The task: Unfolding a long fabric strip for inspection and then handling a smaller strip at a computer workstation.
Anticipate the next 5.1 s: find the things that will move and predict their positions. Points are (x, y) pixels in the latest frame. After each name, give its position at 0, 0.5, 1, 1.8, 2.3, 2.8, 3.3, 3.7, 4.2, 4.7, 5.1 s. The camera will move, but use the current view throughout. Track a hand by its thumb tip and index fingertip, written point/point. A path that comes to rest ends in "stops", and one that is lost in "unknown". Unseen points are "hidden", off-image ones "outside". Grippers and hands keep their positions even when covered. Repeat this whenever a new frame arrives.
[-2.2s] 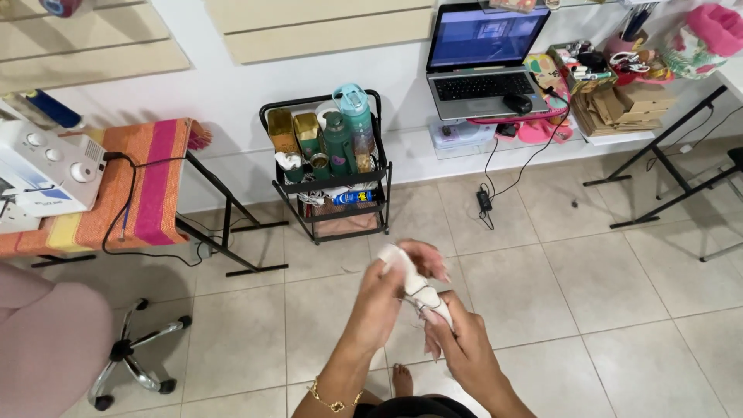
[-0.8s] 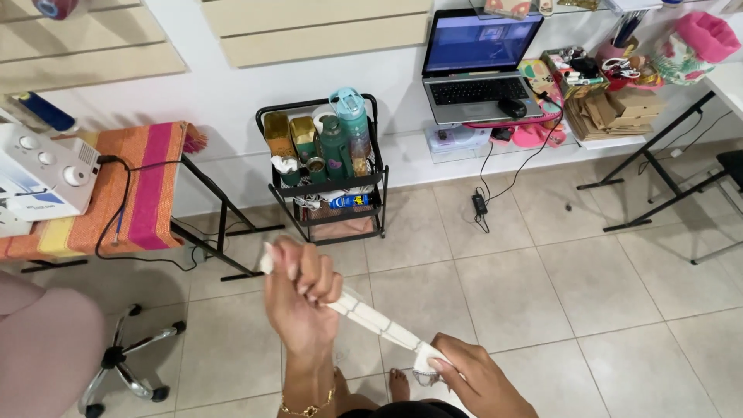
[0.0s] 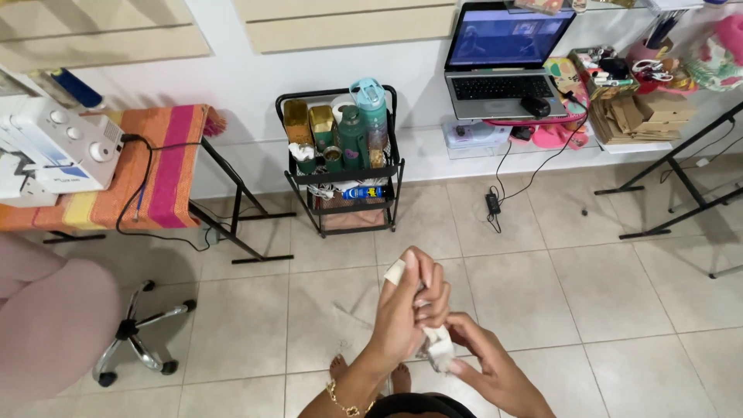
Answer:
long white fabric strip with dark lines: (432, 337) (407, 302) (404, 296) (407, 287) (424, 289) (403, 284) (397, 287) (439, 299) (455, 294) (457, 304) (459, 311)
left hand: (414, 259)/(431, 285) (353, 219)/(368, 251) (371, 224)/(382, 257) (374, 228)/(387, 261) (369, 224)/(384, 254) (339, 221)/(356, 251) (298, 217)/(318, 245) (470, 311)/(460, 298) (448, 289)/(454, 302) (445, 300)/(447, 318) (450, 298)/(450, 318)
right hand: (441, 353)/(425, 318) (452, 347)/(436, 357) (430, 317)/(425, 313) (434, 305)/(439, 271) (481, 320)/(476, 326) (434, 299)/(445, 306) (494, 341)/(499, 343) (480, 296)/(494, 286) (474, 300)/(493, 288) (489, 313)/(487, 315) (475, 320)/(482, 308)

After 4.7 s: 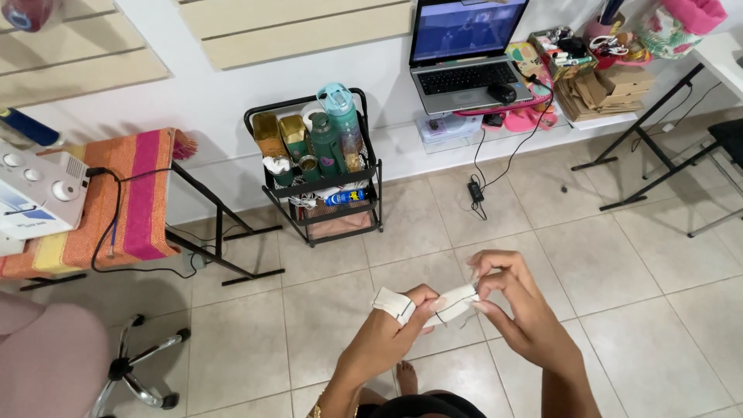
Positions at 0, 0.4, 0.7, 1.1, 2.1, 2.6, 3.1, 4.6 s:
long white fabric strip with dark lines: (446, 305) (448, 312) (448, 329) (439, 289) (452, 291) (453, 295) (453, 293) (459, 287)
left hand: (433, 302)/(438, 320) (437, 301)/(440, 320) (381, 281)/(420, 281) (458, 317)/(444, 277) (446, 301)/(437, 302) (455, 314)/(422, 320) (450, 309)/(438, 322) (439, 293)/(454, 312)
right hand: (477, 311)/(476, 313) (465, 319)/(470, 307) (524, 264)/(524, 271) (455, 270)/(465, 279) (469, 277)/(479, 275) (472, 273)/(486, 270) (478, 269)/(501, 260) (475, 260)/(484, 236)

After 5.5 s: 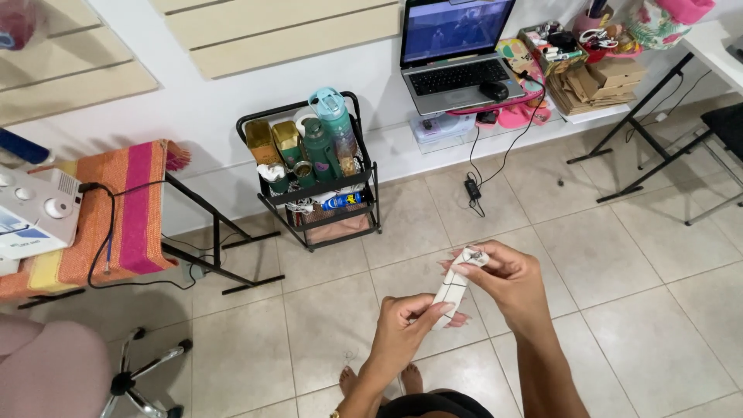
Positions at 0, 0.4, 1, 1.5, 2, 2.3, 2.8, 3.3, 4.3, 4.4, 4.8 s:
long white fabric strip with dark lines: (453, 289) (458, 295) (430, 317) (433, 314) (467, 336) (472, 348) (462, 327) (467, 327) (466, 330) (467, 343) (458, 340)
left hand: (452, 302)/(462, 313) (454, 315)/(468, 315) (407, 268)/(420, 267) (407, 273)/(418, 272) (452, 337)/(464, 332) (467, 357)/(479, 360) (466, 330)/(460, 327) (469, 330)/(465, 331) (225, 379)/(233, 394) (203, 368)/(222, 398) (438, 354)/(443, 369)
right hand: (458, 268)/(457, 260) (454, 263)/(464, 281) (441, 356)/(441, 350) (443, 356)/(441, 361) (505, 324)/(510, 324) (511, 337)/(519, 324) (460, 329)/(469, 322) (462, 335)/(470, 324) unknown

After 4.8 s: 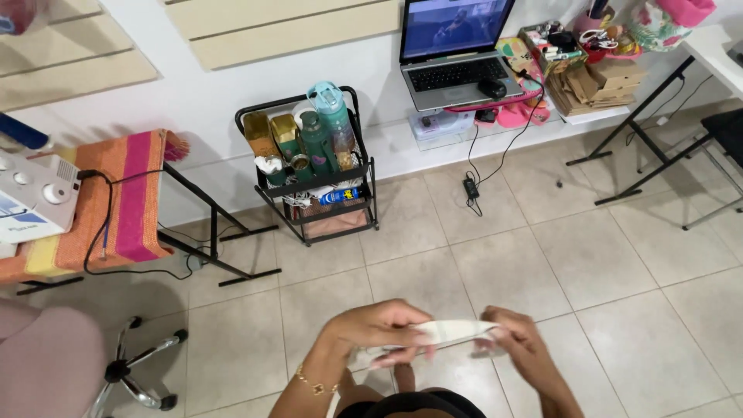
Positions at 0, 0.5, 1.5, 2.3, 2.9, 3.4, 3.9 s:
long white fabric strip with dark lines: (447, 332) (433, 320) (446, 322) (458, 316) (451, 325) (443, 328) (454, 331)
left hand: (426, 344)/(430, 359) (296, 363)/(299, 382) (446, 323)/(440, 320) (451, 315)/(449, 314) (457, 325)/(472, 303) (461, 328)/(458, 331) (461, 332)/(457, 345)
right hand: (489, 329)/(481, 346) (556, 301)/(548, 317) (452, 327)/(454, 315) (465, 314)/(468, 312) (452, 316)/(459, 307) (458, 332)/(457, 319) (460, 341)/(461, 329)

